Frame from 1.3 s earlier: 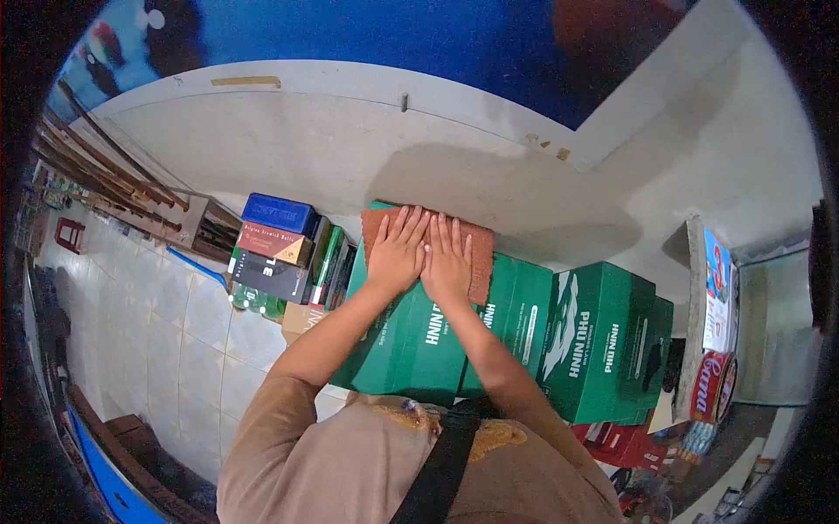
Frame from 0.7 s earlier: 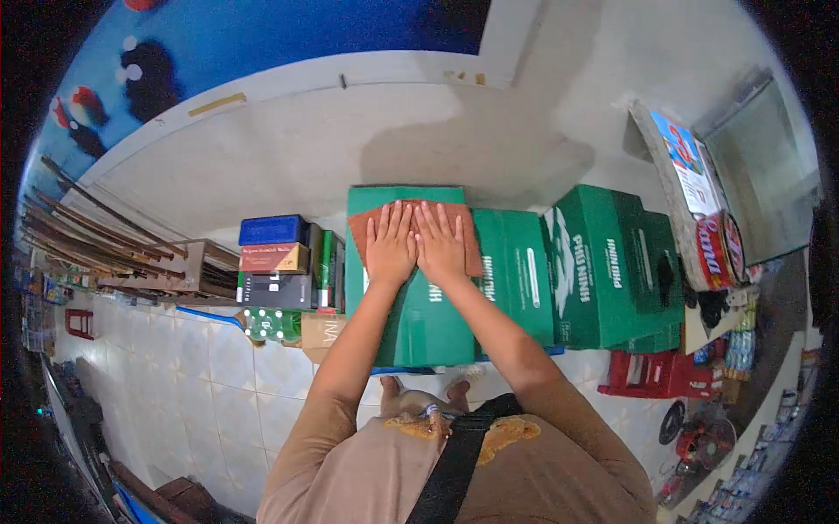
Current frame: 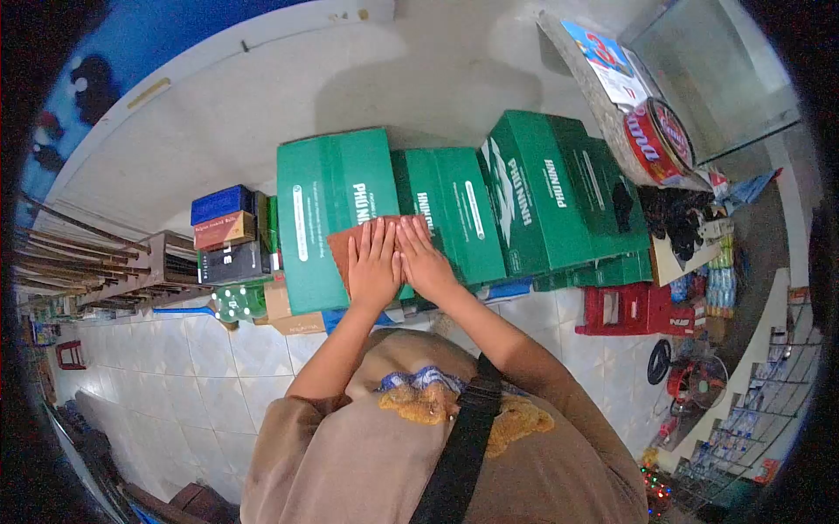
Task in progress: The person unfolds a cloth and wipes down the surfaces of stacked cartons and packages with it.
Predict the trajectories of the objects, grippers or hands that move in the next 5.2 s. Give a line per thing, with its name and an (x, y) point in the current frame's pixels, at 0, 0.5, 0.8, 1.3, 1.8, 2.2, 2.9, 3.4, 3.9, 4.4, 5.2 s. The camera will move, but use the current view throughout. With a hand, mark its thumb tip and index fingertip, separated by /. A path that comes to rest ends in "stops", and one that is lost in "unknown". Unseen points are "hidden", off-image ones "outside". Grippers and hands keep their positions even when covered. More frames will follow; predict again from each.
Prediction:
reddish-brown cloth: (381, 254) (456, 260) (450, 244) (442, 203) (438, 183) (438, 181) (437, 175) (449, 247) (459, 282) (389, 255) (349, 249)
left hand: (398, 255)/(392, 224) (459, 272)/(456, 243) (450, 256)/(447, 226) (439, 216)/(437, 188) (439, 196)/(434, 169) unknown
right hand: (404, 255)/(401, 226) (460, 276)/(461, 248) (452, 256)/(452, 231) (441, 215)/(441, 192) unknown

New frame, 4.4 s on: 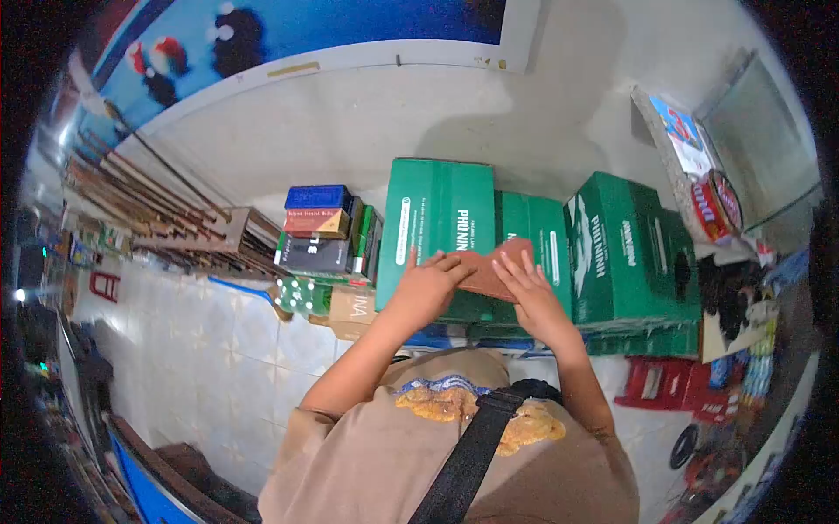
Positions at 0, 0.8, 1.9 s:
reddish-brown cloth: (488, 272) (446, 264) (446, 214)
left hand: (453, 287)/(472, 270) (428, 288)/(431, 256) (430, 221)/(439, 195)
right hand: (517, 305)/(496, 266) (430, 301)/(439, 257) (433, 225)/(447, 197)

